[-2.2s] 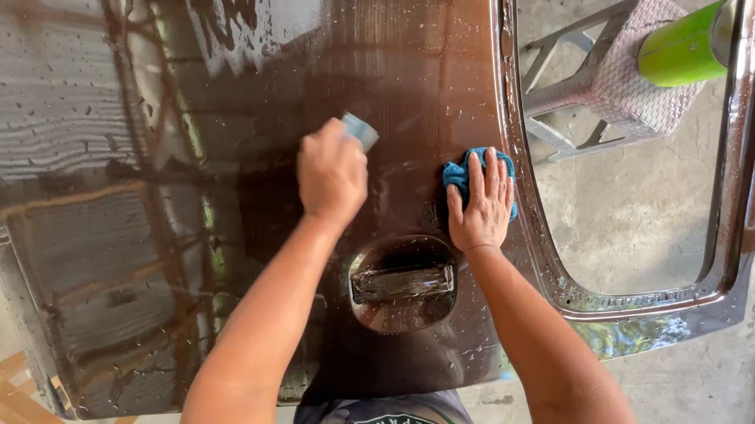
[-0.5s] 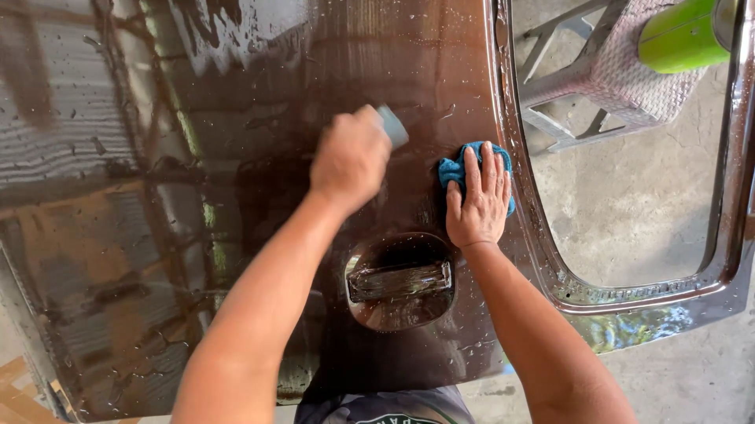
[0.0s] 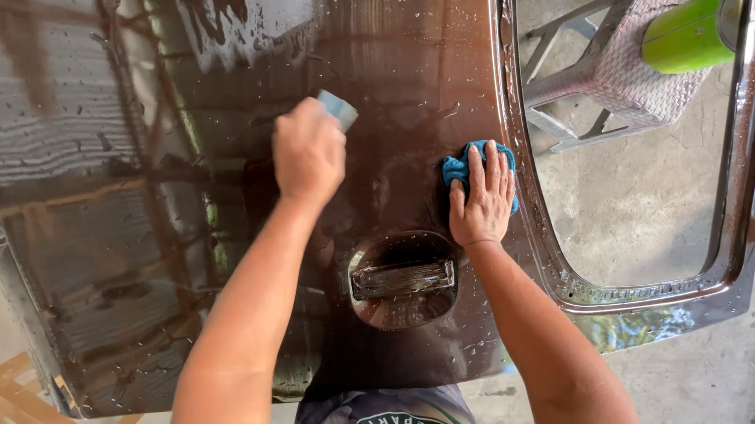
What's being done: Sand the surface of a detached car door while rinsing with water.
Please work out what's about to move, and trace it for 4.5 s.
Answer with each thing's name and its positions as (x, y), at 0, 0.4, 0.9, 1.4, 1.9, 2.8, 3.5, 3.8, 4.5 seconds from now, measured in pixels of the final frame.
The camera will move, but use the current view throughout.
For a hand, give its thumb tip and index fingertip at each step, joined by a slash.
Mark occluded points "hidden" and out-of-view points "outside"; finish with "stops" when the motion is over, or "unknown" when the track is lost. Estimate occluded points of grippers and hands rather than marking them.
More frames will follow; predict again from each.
blue-gray sandpaper block: (336, 112) (385, 190) (370, 195) (385, 192) (406, 166) (297, 268) (277, 283) (278, 246) (439, 183)
blue cloth rag: (479, 173) (479, 172) (479, 172) (479, 174) (480, 174) (322, 109) (457, 167) (349, 221) (501, 195)
left hand: (342, 135)/(336, 133) (374, 209)/(372, 201) (358, 215)/(360, 205) (374, 210)/(371, 203) (395, 187)/(390, 184) (297, 290)/(294, 276) (278, 304)/(274, 290) (284, 261)/(279, 248) (434, 207)/(427, 207)
right hand: (455, 184)/(474, 148) (456, 184)/(474, 148) (455, 183)/(473, 146) (457, 182)/(476, 146) (456, 183)/(475, 146) (296, 130)/(298, 84) (428, 162)/(453, 135) (324, 253)/(314, 217) (483, 210)/(499, 175)

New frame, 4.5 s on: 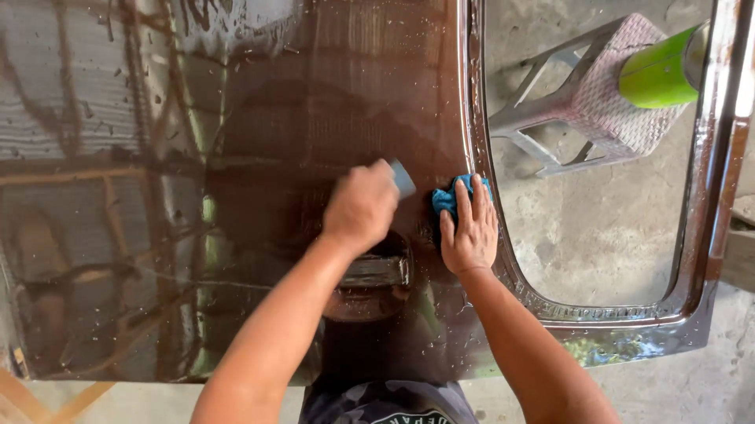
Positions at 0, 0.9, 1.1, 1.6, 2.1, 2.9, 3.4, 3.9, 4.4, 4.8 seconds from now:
blue-gray sandpaper block: (400, 180) (415, 88) (459, 137) (472, 156) (420, 95) (384, 186) (261, 191) (233, 208) (283, 171) (451, 262)
blue cloth rag: (461, 199) (465, 202) (468, 200) (468, 198) (468, 201) (463, 202) (444, 160) (218, 141) (453, 208) (485, 281)
left hand: (394, 203)/(387, 202) (413, 108)/(406, 108) (446, 157)/(443, 152) (458, 163)/(460, 161) (415, 115)/(408, 118) (366, 194)/(368, 190) (277, 215)/(272, 203) (249, 219)/(245, 202) (289, 188)/(282, 175) (434, 276)/(436, 269)
right hand: (444, 212)/(461, 180) (443, 215)/(464, 183) (444, 214)/(464, 180) (445, 214)/(465, 180) (444, 216)/(464, 183) (445, 217)/(464, 182) (422, 162)/(450, 129) (198, 168)/(186, 131) (434, 224)/(448, 188) (463, 293)/(483, 264)

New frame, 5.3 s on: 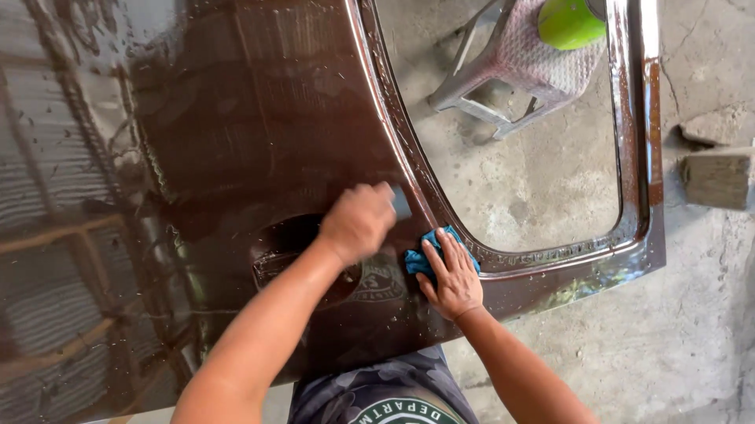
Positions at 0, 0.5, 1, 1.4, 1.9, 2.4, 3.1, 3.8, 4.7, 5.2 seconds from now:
blue-gray sandpaper block: (399, 203) (380, 155) (267, 191) (220, 263) (206, 287) (213, 295) (341, 314) (385, 320) (417, 263) (414, 263)
blue cloth rag: (439, 253) (438, 255) (440, 254) (372, 210) (423, 251) (294, 328) (440, 293) (406, 234) (461, 263) (459, 265)
left hand: (385, 220)/(383, 217) (376, 174)/(374, 172) (276, 207)/(270, 197) (232, 278)/(223, 268) (213, 303)/(206, 292) (220, 310)/(212, 298) (342, 334)/(338, 321) (377, 338)/(378, 322) (412, 282)/(408, 277) (400, 278)/(403, 271)
right hand: (420, 277)/(426, 240) (420, 276)/(426, 241) (421, 275)/(427, 241) (348, 221)/(359, 187) (404, 260)/(423, 236) (275, 356)/(269, 323) (423, 316)/(425, 284) (389, 254)/(385, 222) (443, 283)/(443, 250) (441, 283)/(442, 251)

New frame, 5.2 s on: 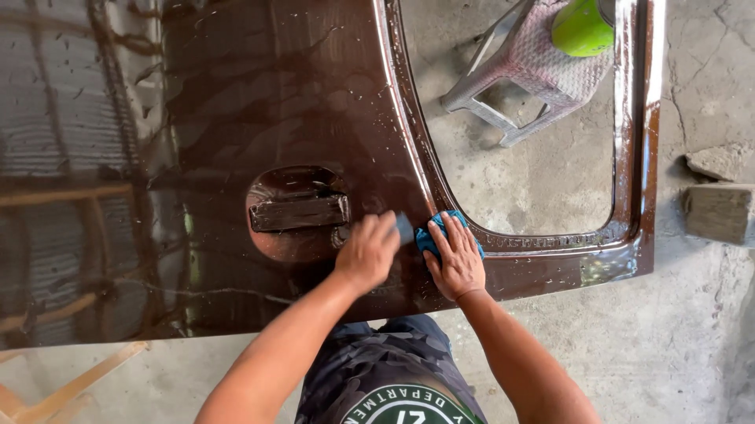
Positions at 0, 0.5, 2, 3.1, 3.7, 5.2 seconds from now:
blue-gray sandpaper block: (402, 228) (403, 227) (429, 210) (291, 133) (166, 272) (298, 286)
blue cloth rag: (446, 236) (447, 237) (448, 236) (407, 206) (209, 171) (401, 236)
left hand: (387, 241)/(391, 235) (394, 244)/(392, 237) (414, 212)/(415, 205) (300, 159)/(297, 151) (182, 279)/(168, 275) (283, 292)/(282, 293)
right hand: (426, 253)/(431, 220) (426, 254)/(431, 222) (425, 256)/(431, 222) (378, 227)/(387, 189) (191, 211)/(177, 175) (381, 244)/(395, 215)

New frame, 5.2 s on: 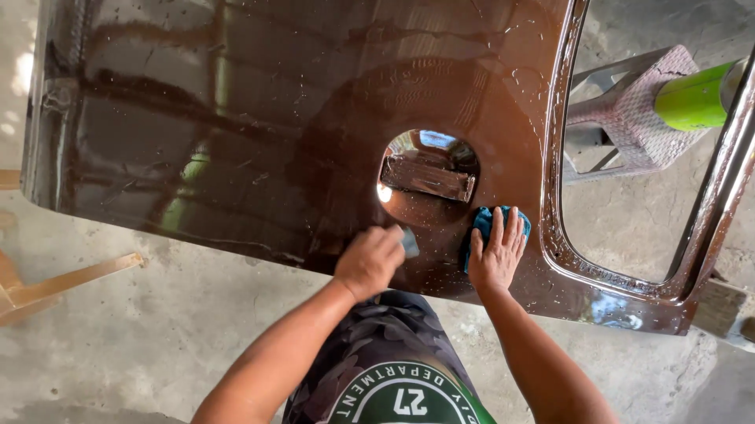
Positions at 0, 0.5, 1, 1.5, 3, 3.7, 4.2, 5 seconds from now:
blue-gray sandpaper block: (407, 244) (357, 261) (292, 310) (155, 338) outside outside outside outside
blue cloth rag: (499, 230) (486, 261) (435, 256) (245, 269) outside outside outside outside
left hand: (390, 246)/(388, 246) (356, 277)/(355, 269) (300, 323)/(291, 313) (167, 345)/(156, 340) outside outside outside outside
right hand: (476, 232)/(499, 209) (462, 261)/(481, 236) (421, 260)/(425, 236) (242, 266)/(236, 243) outside outside outside outside

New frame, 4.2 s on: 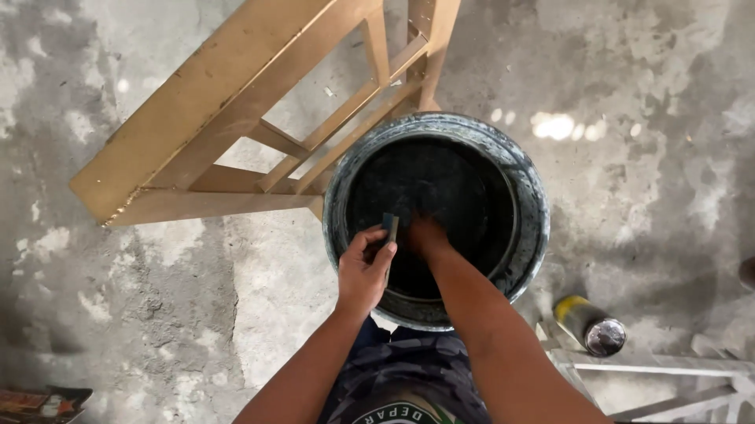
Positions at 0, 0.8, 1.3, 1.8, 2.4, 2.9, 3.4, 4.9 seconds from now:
blue-gray sandpaper block: (389, 236) (430, 215) (402, 248) (386, 235) (368, 244) (369, 248) (389, 237) (382, 210)
blue cloth rag: (429, 200) (450, 207) (434, 240) (429, 239) (434, 218) (416, 225) (437, 231) (434, 227)
left hand: (392, 245)/(388, 232) (434, 223)/(436, 218) (408, 231)/(410, 227) (390, 229)/(389, 224) (370, 238)/(372, 234) (370, 245)/(370, 235) (391, 231)/(391, 223) (387, 207)/(385, 201)
right hand: (409, 231)/(414, 215) (456, 197)/(450, 199) (437, 234)/(444, 222) (446, 243)/(464, 244) (457, 250)/(472, 220) (429, 207)/(431, 189) (443, 221)/(454, 229) (461, 205)/(450, 210)

